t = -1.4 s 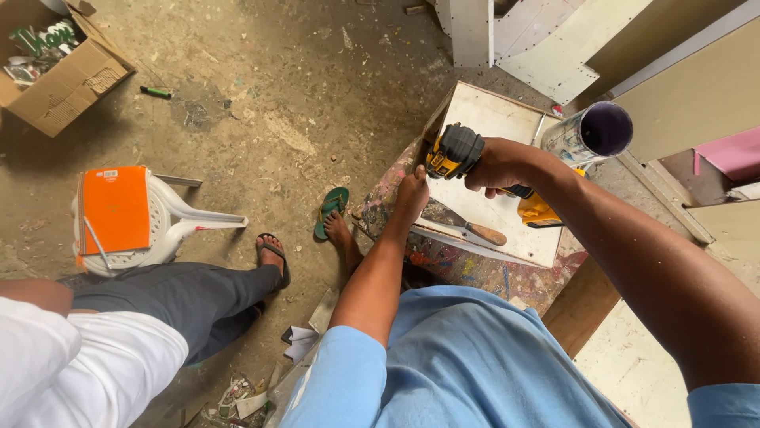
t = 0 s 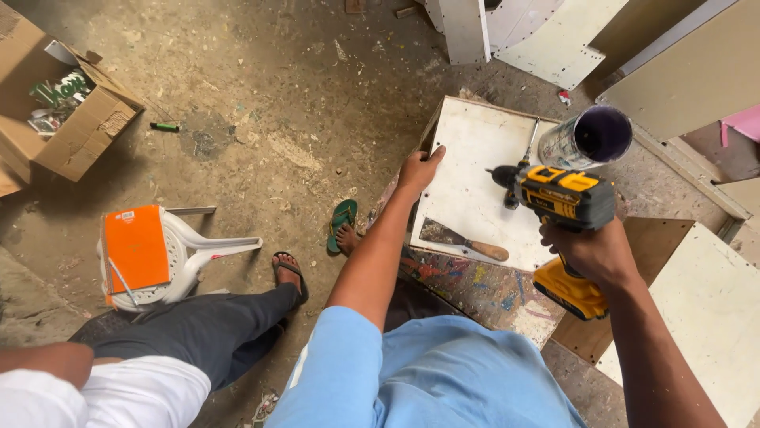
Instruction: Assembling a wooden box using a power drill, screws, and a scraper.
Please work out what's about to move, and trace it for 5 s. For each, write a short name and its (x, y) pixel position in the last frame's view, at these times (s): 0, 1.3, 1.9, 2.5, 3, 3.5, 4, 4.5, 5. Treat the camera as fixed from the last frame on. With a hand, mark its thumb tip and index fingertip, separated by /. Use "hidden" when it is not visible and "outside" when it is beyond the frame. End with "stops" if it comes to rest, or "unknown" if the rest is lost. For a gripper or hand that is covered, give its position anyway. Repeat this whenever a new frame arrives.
yellow and black cordless drill: (568, 220) (483, 113) (475, 110) (473, 117) (481, 118) (484, 121) (481, 120) stops
left hand: (443, 148)/(431, 159) (438, 144)/(438, 148) (457, 156)/(439, 159) stops
right hand: (549, 231)/(547, 214) (450, 124)/(464, 121) (459, 135)/(460, 110) (454, 143)/(463, 128) (460, 143)/(467, 135) (465, 143)/(469, 135) (459, 143)/(464, 134) stops

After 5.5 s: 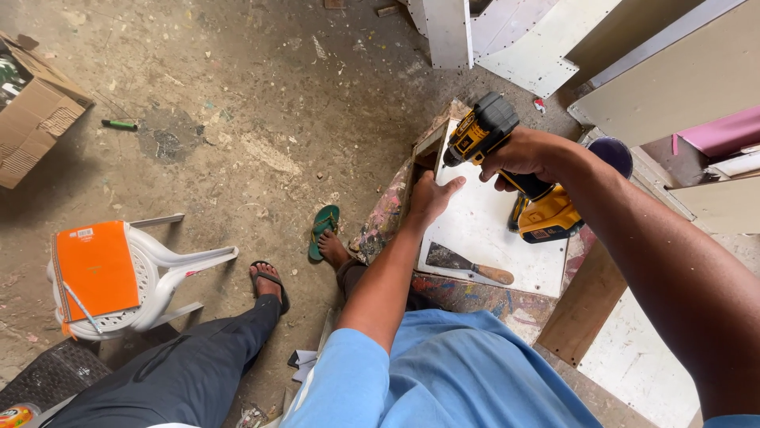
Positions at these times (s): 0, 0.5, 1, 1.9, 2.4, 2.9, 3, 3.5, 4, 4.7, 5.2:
yellow and black cordless drill: (501, 152) (504, 148) (504, 145) (503, 153) (601, 191) (630, 322) (614, 328) (580, 324) (570, 304) (537, 271) (541, 264)
wooden-handled metal scraper: (470, 265) (470, 265) (470, 265) (470, 265) (470, 265) (470, 265) (470, 265) (470, 265) (470, 265) (473, 277) (485, 258)
left hand: (463, 178)/(440, 183) (463, 177)/(439, 182) (463, 177)/(438, 181) (465, 177)/(430, 160) (440, 164)/(437, 167) (438, 169)/(430, 157) (425, 166)/(429, 164) (440, 166)/(431, 157) (483, 189)/(473, 190) (464, 282)/(472, 271) (481, 276)/(496, 276)
right hand: (479, 179)/(482, 168) (482, 176)/(484, 164) (485, 176)/(487, 164) (484, 178)/(485, 166) (565, 207)/(556, 186) (604, 327)/(602, 296) (592, 338)/(598, 309) (560, 342)/(584, 292) (567, 325)/(577, 273) (543, 289)/(533, 249) (551, 246)/(549, 227)

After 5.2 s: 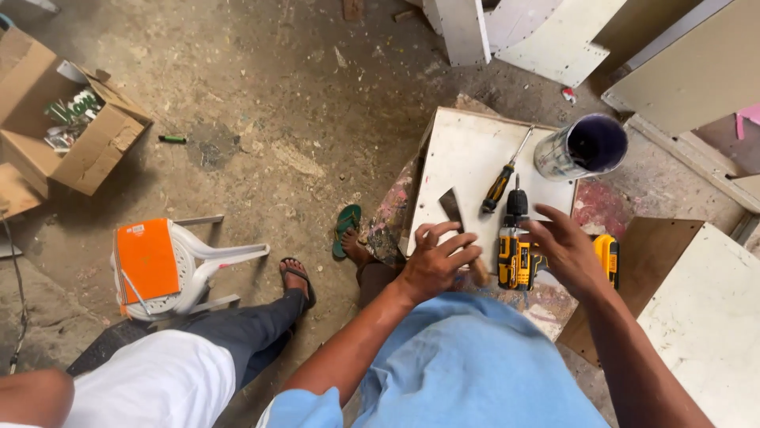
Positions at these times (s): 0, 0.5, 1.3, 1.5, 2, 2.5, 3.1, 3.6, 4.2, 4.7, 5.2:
wooden-handled metal scraper: (463, 235) (465, 194) (447, 183) (450, 182) (434, 142) (447, 176) (446, 186) (441, 185) (437, 139) (437, 179) (447, 156)
left hand: (463, 254)/(477, 254) (405, 152)/(414, 160) (451, 117)/(444, 141) (452, 117)/(445, 142) (461, 128)/(453, 148) (453, 118)/(446, 140) (464, 115)/(457, 137) (455, 114)/(445, 136) stops
right hand: (528, 221)/(535, 205) (452, 163)/(457, 173) (441, 157)/(442, 171) (444, 158)/(443, 169) (445, 155)/(442, 152) (437, 152)/(439, 160) (443, 158)/(445, 164) (439, 155)/(444, 164) (446, 152)/(443, 152) (441, 154)/(436, 160) (453, 166)/(451, 161)

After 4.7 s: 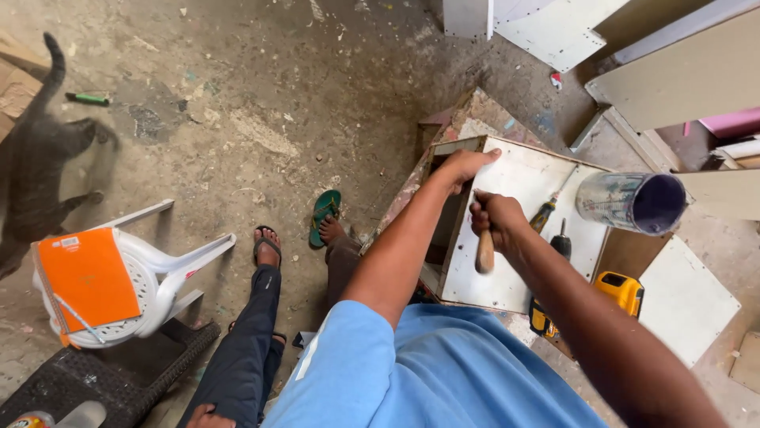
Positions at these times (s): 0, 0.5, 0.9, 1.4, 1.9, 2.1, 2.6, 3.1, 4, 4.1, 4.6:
yellow and black cordless drill: (570, 303) (570, 303) (570, 303) (570, 303) (570, 303) (570, 303) (570, 303) (570, 303) (653, 395) (661, 409) outside
wooden-handled metal scraper: (484, 231) (497, 206) (528, 203) (487, 195) (490, 231) (487, 198) (493, 232) (486, 264) (502, 281) stops
left hand: (498, 151)/(479, 165) (503, 152)/(478, 164) (501, 156)/(476, 164) (500, 153)/(476, 165) (502, 153)/(474, 163) (500, 155)/(473, 163) (501, 151)/(474, 157) (469, 165)/(462, 168) (526, 254)/(522, 257) (528, 255)/(526, 254) (505, 235)/(506, 233)
right hand: (480, 192)/(476, 201) (497, 211)/(491, 201) (506, 210)/(490, 195) (482, 200)/(486, 202) (477, 196)/(476, 204) (483, 197)/(484, 196) (487, 183)/(486, 196) (484, 247)/(500, 230) (562, 315)/(577, 270) (566, 323)/(582, 281) (608, 366)/(602, 345)

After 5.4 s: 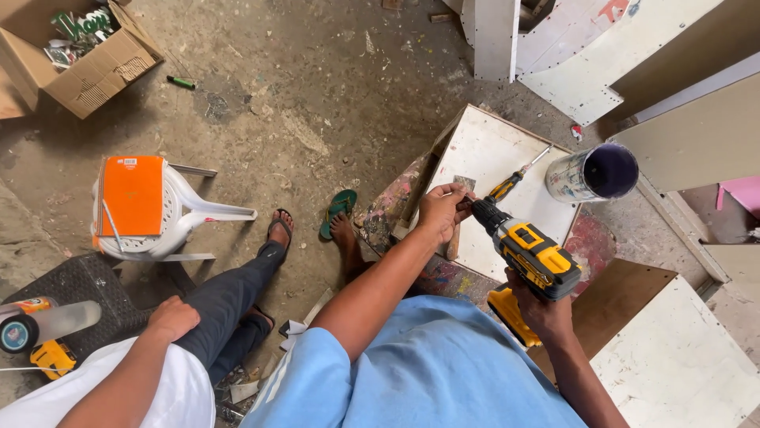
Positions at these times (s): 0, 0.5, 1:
yellow and black cordless drill: (531, 267) (526, 179) (520, 144)
small dark screw: (463, 199) (460, 157) (457, 143)
left hand: (463, 186)/(459, 185) (457, 159)/(464, 155) (449, 142)/(459, 142)
right hand: (509, 272)/(508, 271) (508, 183)/(512, 197) (502, 148)/(509, 158)

